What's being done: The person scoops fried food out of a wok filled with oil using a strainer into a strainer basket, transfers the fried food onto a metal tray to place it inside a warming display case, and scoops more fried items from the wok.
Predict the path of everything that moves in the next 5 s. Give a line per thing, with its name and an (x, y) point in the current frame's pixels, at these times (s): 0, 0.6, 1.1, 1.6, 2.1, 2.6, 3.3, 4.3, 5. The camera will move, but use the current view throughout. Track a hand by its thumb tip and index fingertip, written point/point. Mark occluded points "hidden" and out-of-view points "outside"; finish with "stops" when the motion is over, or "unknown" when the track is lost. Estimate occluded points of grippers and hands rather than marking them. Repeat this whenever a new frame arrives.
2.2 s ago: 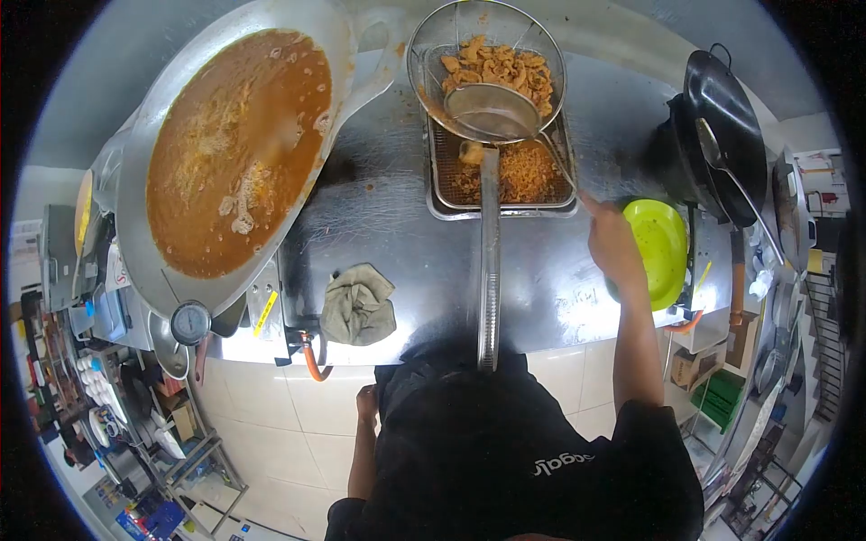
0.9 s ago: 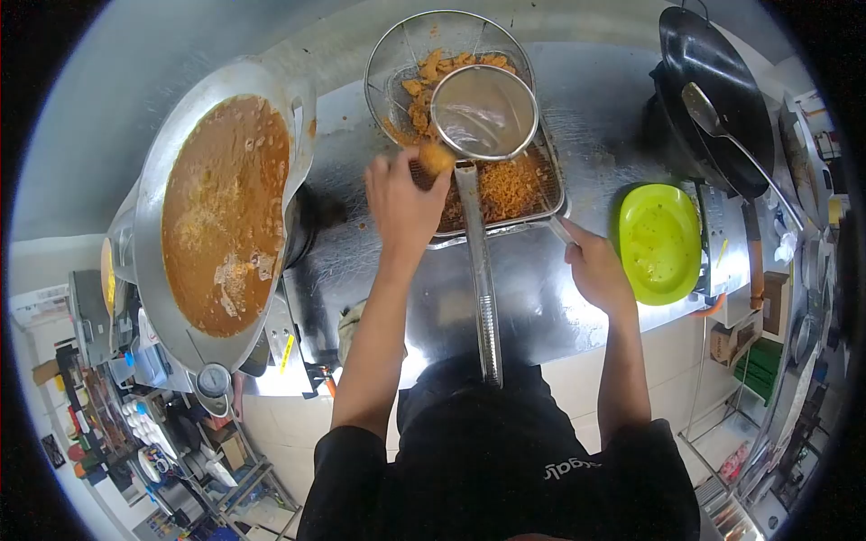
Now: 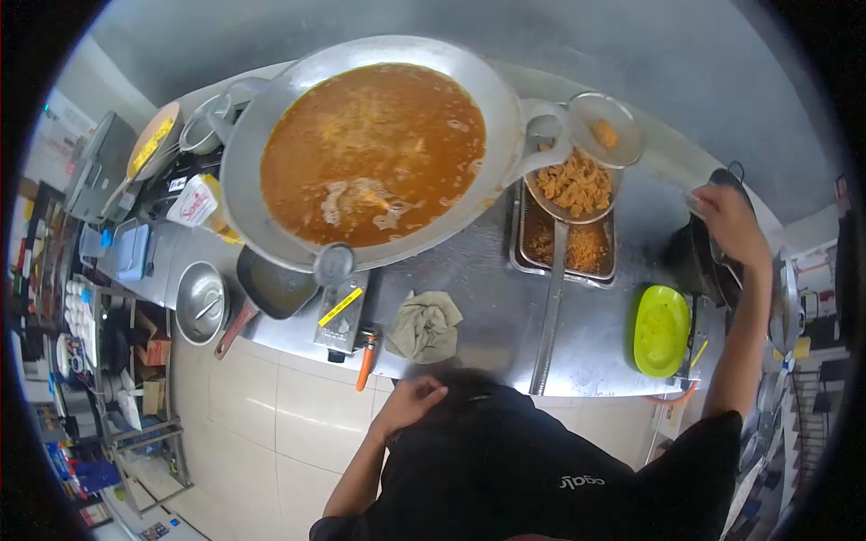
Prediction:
small fine-mesh skimmer: (604, 130) (418, 115) (383, 90) (310, 156) (246, 166) (268, 135) (491, 31) (618, 257) (657, 215)
large long-handled wire strainer: (571, 173) (571, 173) (571, 173) (571, 173) (571, 173) (571, 173) (571, 173) (571, 173) (614, 138)
single fried chicken piece: (605, 133) (409, 120) hidden hidden hidden hidden hidden hidden hidden
pile of fried chicken strips: (574, 183) (574, 183) (574, 183) (574, 183) (574, 183) (574, 183) (574, 183) (574, 183) (620, 154)
left hand: (445, 391)/(440, 391) (335, 409)/(347, 420) (338, 417)/(351, 421) (322, 380)/(332, 384) (329, 355)/(349, 365) (336, 359)/(341, 363) (340, 359)/(334, 361) (525, 352)/(523, 366) (571, 339)/(561, 335)
right hand: (706, 202)/(701, 198) (540, 101)/(545, 100) (463, 68)/(460, 66) (370, 116)/(374, 106) (359, 126)/(367, 119) (404, 118)/(417, 113) (626, 154)/(630, 160) (619, 341)/(631, 321) (619, 293)/(626, 274)

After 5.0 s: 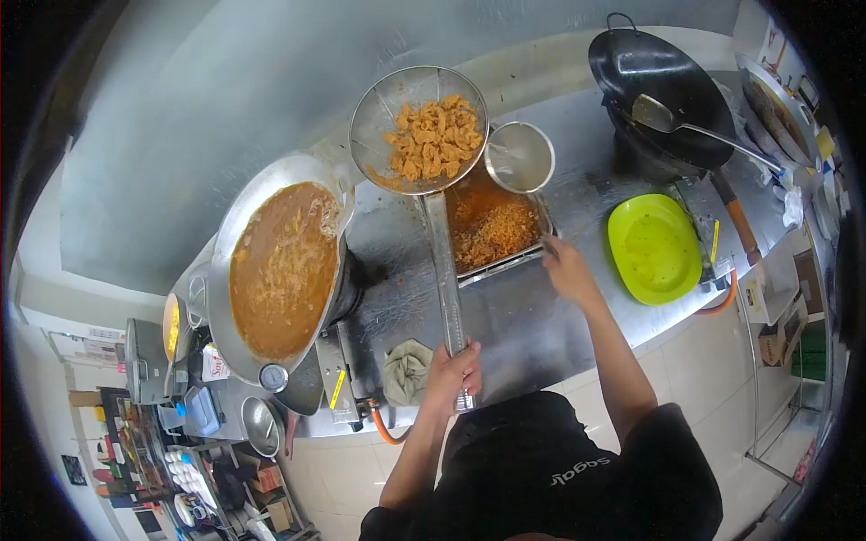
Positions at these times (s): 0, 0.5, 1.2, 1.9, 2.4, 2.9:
small fine-mesh skimmer: (520, 157) (451, 190) (450, 230) hidden hidden hidden
large long-handled wire strainer: (419, 130) (449, 159) (422, 213) (280, 521) hidden hidden
pile of fried chicken strips: (436, 138) (460, 168) (433, 223) (282, 519) hidden hidden
left hand: (478, 346)/(470, 346) (489, 358)/(484, 362) (479, 408)/(475, 392) outside outside outside
right hand: (552, 253)/(548, 229) (490, 249)/(494, 229) (532, 368)/(532, 350) (360, 532)/(348, 517) outside (288, 507)/(292, 500)

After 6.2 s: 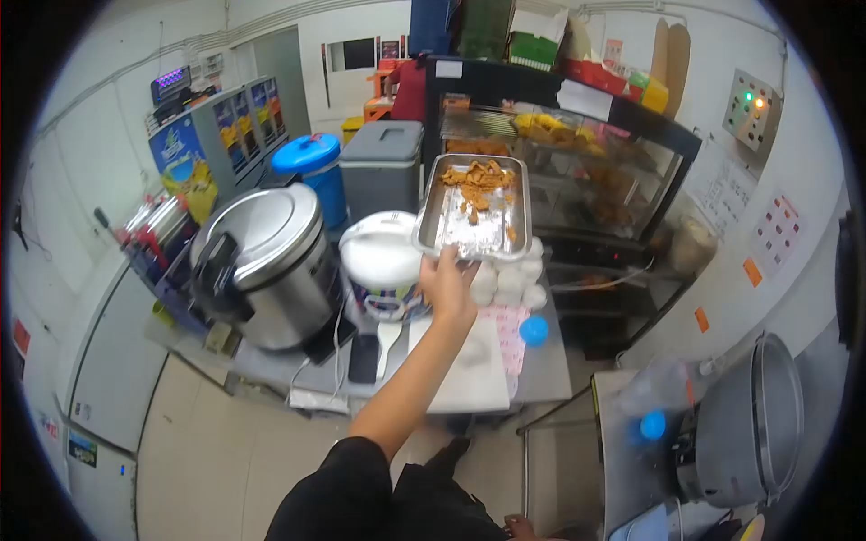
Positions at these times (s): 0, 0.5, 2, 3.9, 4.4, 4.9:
rectangular steel tray: (474, 206) (415, 494) hidden hidden hidden hidden
left hand: (454, 246)/(445, 244) (371, 514)/(379, 495) unknown

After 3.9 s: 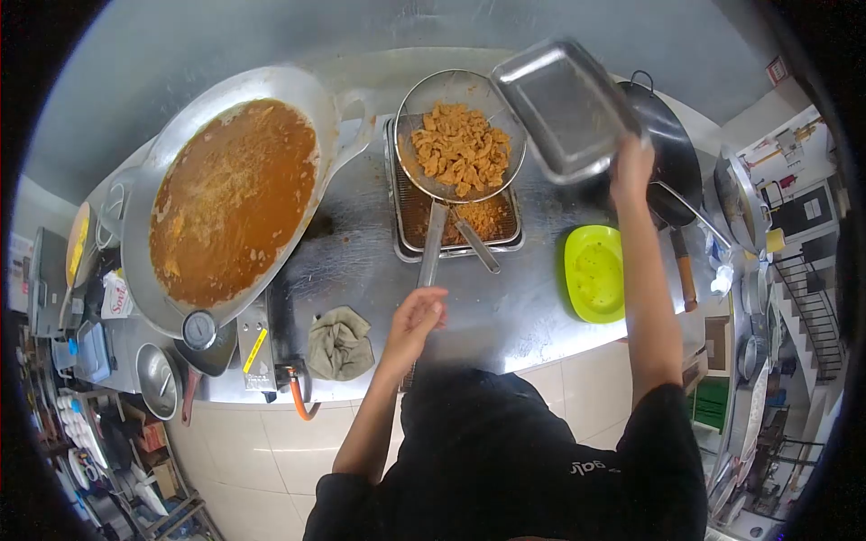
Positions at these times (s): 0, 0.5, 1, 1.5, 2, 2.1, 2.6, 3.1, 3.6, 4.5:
large long-handled wire strainer: (460, 135) (460, 135) (462, 132) (498, 129) (491, 138) (484, 138) (480, 125) (492, 112) (530, 104) (523, 107)
rectangular steel tray: (568, 110) (421, 303) (362, 371) (413, 315) (436, 242) (443, 230) (460, 212) (473, 212) (478, 221) (454, 276)
pile of fried chicken strips: (460, 146) (460, 146) (465, 145) (493, 140) (492, 149) (487, 149) (457, 177) (453, 190) (457, 205) (439, 266)
left hand: (438, 304)/(445, 294) (402, 343)/(389, 328) (362, 410)/(344, 393) (404, 350)/(395, 339) (427, 261)/(404, 253) (431, 248)/(411, 241) (448, 230)/(427, 219) (453, 230)/(436, 216) (447, 245)/(443, 226) (415, 307)/(425, 287)
right hand: (620, 138)/(619, 127) (503, 306)/(487, 296) (458, 279)/(466, 277) (532, 296)/(536, 291) (569, 334)/(571, 324) (573, 342)/(576, 331) (577, 334)/(574, 311) (584, 330)/(587, 314) (596, 339)/(598, 328) (579, 309)/(579, 297)

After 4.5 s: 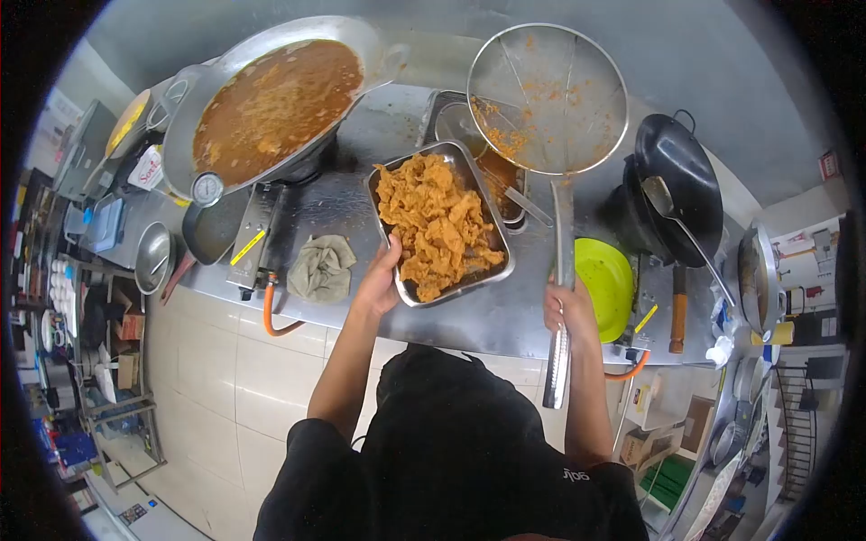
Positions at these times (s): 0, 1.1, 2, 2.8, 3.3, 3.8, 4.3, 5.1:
large long-handled wire strainer: (548, 99) (465, 120) (465, 120) hidden hidden hidden hidden hidden
rectangular steel tray: (440, 223) (306, 414) (116, 463) (68, 370) (45, 305) (29, 287) stops
pile of fried chicken strips: (436, 223) (295, 435) (104, 468) (65, 372) (44, 305) (28, 287) stops
left hand: (394, 235)/(412, 227) (268, 486)/(281, 448) (110, 507)/(104, 485) (63, 389)/(70, 382) (73, 357)/(80, 355) (64, 331)/(67, 330) (37, 290)/(36, 288) (35, 286)/(36, 286)
right hand: (549, 289)/(553, 280) (472, 298)/(478, 277) (90, 444)/(97, 430) (60, 355)/(65, 365) (39, 295)/(43, 303) unknown

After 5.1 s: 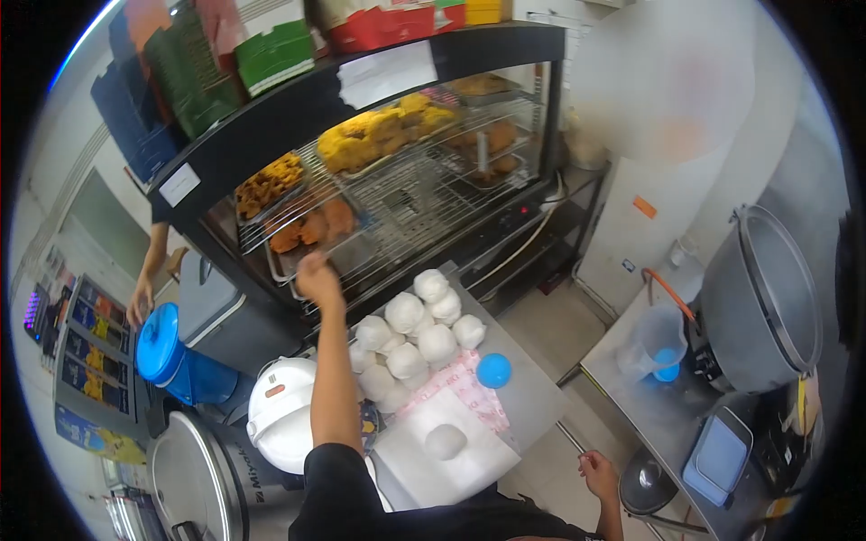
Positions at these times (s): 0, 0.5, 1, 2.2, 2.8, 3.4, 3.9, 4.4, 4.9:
paper-wrapped rice ball: (444, 441) (444, 441) (444, 441) (432, 445) (313, 343) (291, 362) hidden hidden hidden
paper-wrapped rice ball: (405, 311) (405, 311) (405, 311) (405, 311) (405, 311) (405, 311) (405, 311) (404, 310) (377, 306)
left hand: (318, 254)/(318, 256) (346, 233)/(306, 232) (351, 222)/(343, 230) (442, 208)/(439, 198) (231, 276)/(231, 240) (291, 426)/(291, 403) (443, 221)/(451, 202) (425, 315)/(411, 287) (391, 336)/(372, 299)
right hand: (584, 459)/(582, 461) (604, 536)/(603, 539) (588, 533)/(587, 534) (435, 459)/(436, 428) (312, 334)/(311, 329) (303, 329)/(297, 349) (613, 465)/(602, 471) outside (593, 501)/(588, 503)

